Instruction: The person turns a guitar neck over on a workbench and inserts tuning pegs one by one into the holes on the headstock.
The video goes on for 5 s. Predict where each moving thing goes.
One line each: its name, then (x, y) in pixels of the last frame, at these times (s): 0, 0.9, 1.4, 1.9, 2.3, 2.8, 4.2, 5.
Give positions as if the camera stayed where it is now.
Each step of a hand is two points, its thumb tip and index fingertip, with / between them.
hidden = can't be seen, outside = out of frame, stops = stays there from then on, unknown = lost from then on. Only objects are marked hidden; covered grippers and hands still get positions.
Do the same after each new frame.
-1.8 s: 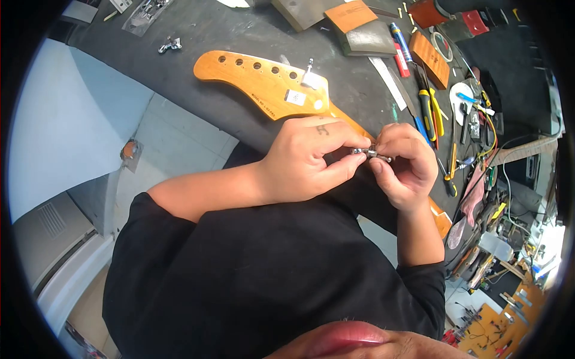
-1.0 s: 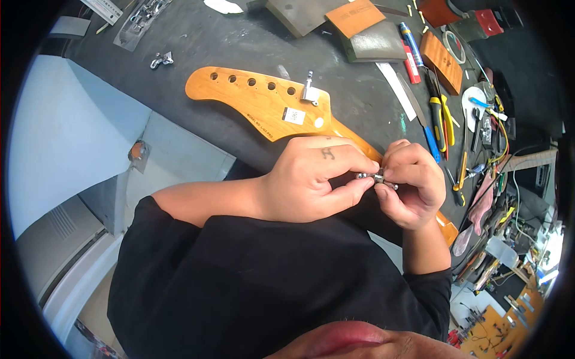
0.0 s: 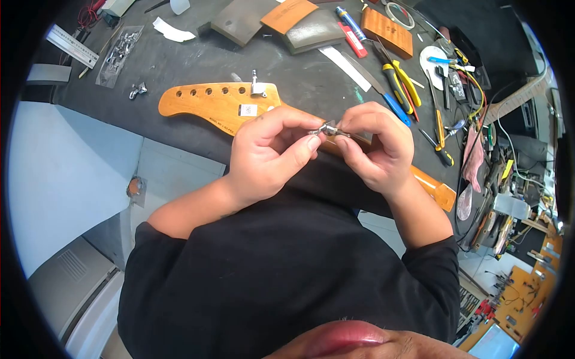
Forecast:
chrome tuning peg: (328, 130) (322, 147) (326, 149) (337, 152) (229, 74) (232, 85) (240, 88) (240, 88)
left hand: (310, 144)/(317, 125) (318, 143)/(325, 122) (319, 140)/(329, 119) (325, 151)/(336, 127) (223, 59)/(230, 46) (238, 69)/(236, 62) (112, 40)/(111, 30) (137, 24)/(145, 17)
right hand: (338, 137)/(345, 127) (341, 150)/(337, 146) (337, 152)/(335, 146) (354, 125)/(347, 136) (354, 112)/(365, 134) (344, 122)/(357, 135) (341, 125)/(356, 132) (341, 126)/(355, 133)

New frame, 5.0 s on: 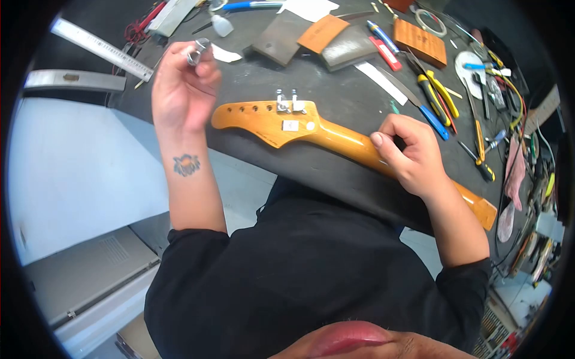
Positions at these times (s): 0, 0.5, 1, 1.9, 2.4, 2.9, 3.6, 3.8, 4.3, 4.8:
chrome tuning peg: (196, 54) (397, 113) (394, 113) (394, 120) (410, 123) (403, 118) (396, 135) (392, 141) (388, 140) (382, 138)
left hand: (184, 51)/(191, 46) (387, 115)/(382, 110) (378, 112)/(375, 109) (377, 113)/(381, 91) (395, 137)/(414, 103) (399, 129)/(403, 105) (381, 135)/(405, 129) (382, 154)/(400, 135) (376, 166)/(377, 154) (366, 155)/(360, 147)
right hand: (373, 139)/(388, 145) (390, 138)/(403, 125) (413, 110)/(406, 129) (408, 127)/(394, 136) (415, 116)/(419, 145) (407, 121)/(414, 153) (410, 111)/(397, 134) (406, 116)/(399, 134) (397, 135)/(397, 137) (387, 141)/(395, 136)

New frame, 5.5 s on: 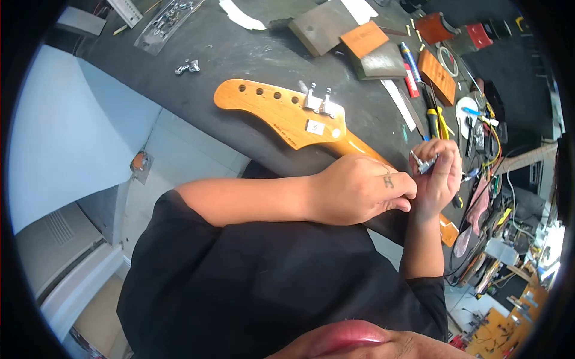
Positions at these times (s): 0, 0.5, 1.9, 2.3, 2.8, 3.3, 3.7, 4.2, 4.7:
chrome tuning peg: (328, 107) (328, 107) (328, 107) (328, 107) (328, 107) (326, 102) (377, 60) (400, 45) (392, 46)
chrome tuning peg: (424, 165) (399, 182) (385, 214) (379, 215) (294, 100) (295, 104) (295, 86) (206, 39) (293, 53)
left hand: (402, 207)/(406, 196) (394, 206)/(400, 182) (376, 233)/(382, 214) (369, 230)/(378, 210) (297, 113)/(298, 90) (310, 111)/(295, 99) (313, 98)/(298, 91) (230, 48)/(226, 29) (271, 44)/(298, 32)
right hand: (448, 152)/(432, 155) (415, 173)/(419, 177) (330, 117)/(327, 84) (321, 127)/(323, 70) (303, 140)/(326, 86) (316, 124)/(327, 97) (370, 66)/(367, 62) (413, 46)/(396, 45) (410, 49)/(388, 49)

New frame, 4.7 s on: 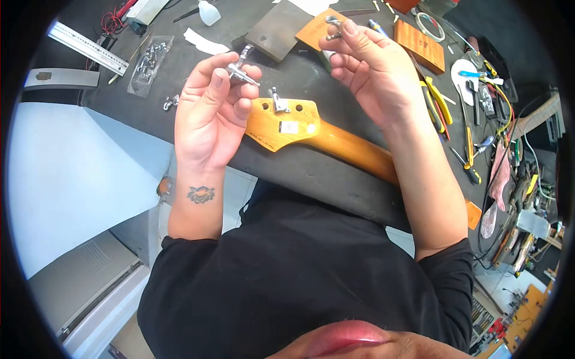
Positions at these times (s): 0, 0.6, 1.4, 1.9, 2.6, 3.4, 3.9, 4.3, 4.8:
chrome tuning peg: (336, 28) (363, 20) (361, 24) (355, 27) (310, 52) (215, 76) (263, 104) stops
chrome tuning peg: (239, 71) (289, 83) (307, 101) (301, 106) (295, 103) stops
left hand: (207, 75)/(229, 54) (292, 98)/(292, 78) (305, 110)/(307, 100) (301, 117)/(303, 109) (212, 76)/(222, 36) (212, 91)/(206, 67) (251, 115)/(253, 106) (250, 110)/(251, 105) (251, 115)/(256, 109)
right hand: (350, 24)/(333, 32) (399, 23)/(343, 19) (392, 25)/(340, 25) (382, 24)/(334, 29) (303, 72)/(305, 55) (283, 116)/(272, 80) (286, 113)/(275, 85) stops

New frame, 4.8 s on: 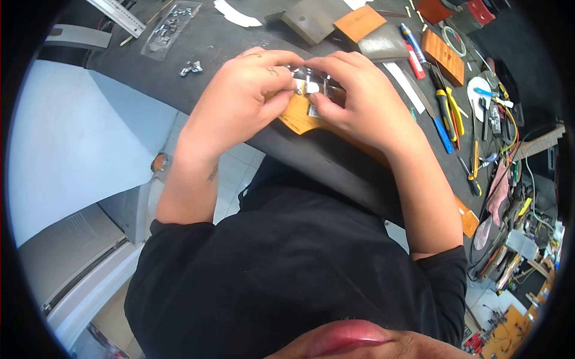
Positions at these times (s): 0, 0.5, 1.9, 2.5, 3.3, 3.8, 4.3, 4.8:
chrome tuning peg: (191, 68) (191, 69) (205, 56) (198, 49) (202, 45) (258, 78) stops
left hand: (282, 92)/(290, 86) (191, 78)/(193, 63) (210, 56)/(199, 46) (189, 54)/(194, 37) (191, 52)/(191, 36) (240, 86)/(252, 83) (246, 87)/(256, 77) (224, 56)/(228, 38)
right hand: (320, 96)/(315, 67) (320, 90)/(320, 50) (316, 92)/(319, 55) stops

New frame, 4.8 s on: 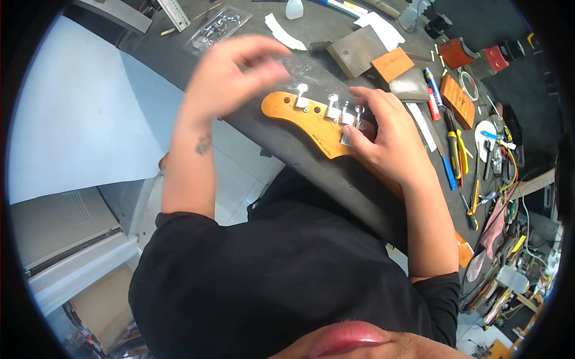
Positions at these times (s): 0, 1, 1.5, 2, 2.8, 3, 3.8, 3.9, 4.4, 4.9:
chrome tuning peg: hidden (301, 38) (376, 97) (383, 94) (401, 86) (396, 90) (273, 64) (273, 68) (316, 108) (322, 109)
left hand: (279, 73)/(284, 58) (300, 49)/(295, 29) (370, 109)/(376, 97) (351, 74)/(354, 62) (396, 94)/(407, 73) (394, 96)/(405, 80) (266, 67)/(270, 56) (266, 73)/(271, 62) (307, 109)/(314, 106) (307, 116)/(318, 113)
right hand: (352, 129)/(357, 92) (364, 114)/(380, 86) (387, 109)/(392, 107) (397, 94)/(382, 109) (405, 94)/(398, 104) (406, 91)/(392, 102) (396, 84)/(377, 89) (391, 86)/(375, 91) (376, 95)/(373, 97) (373, 98)/(372, 100)

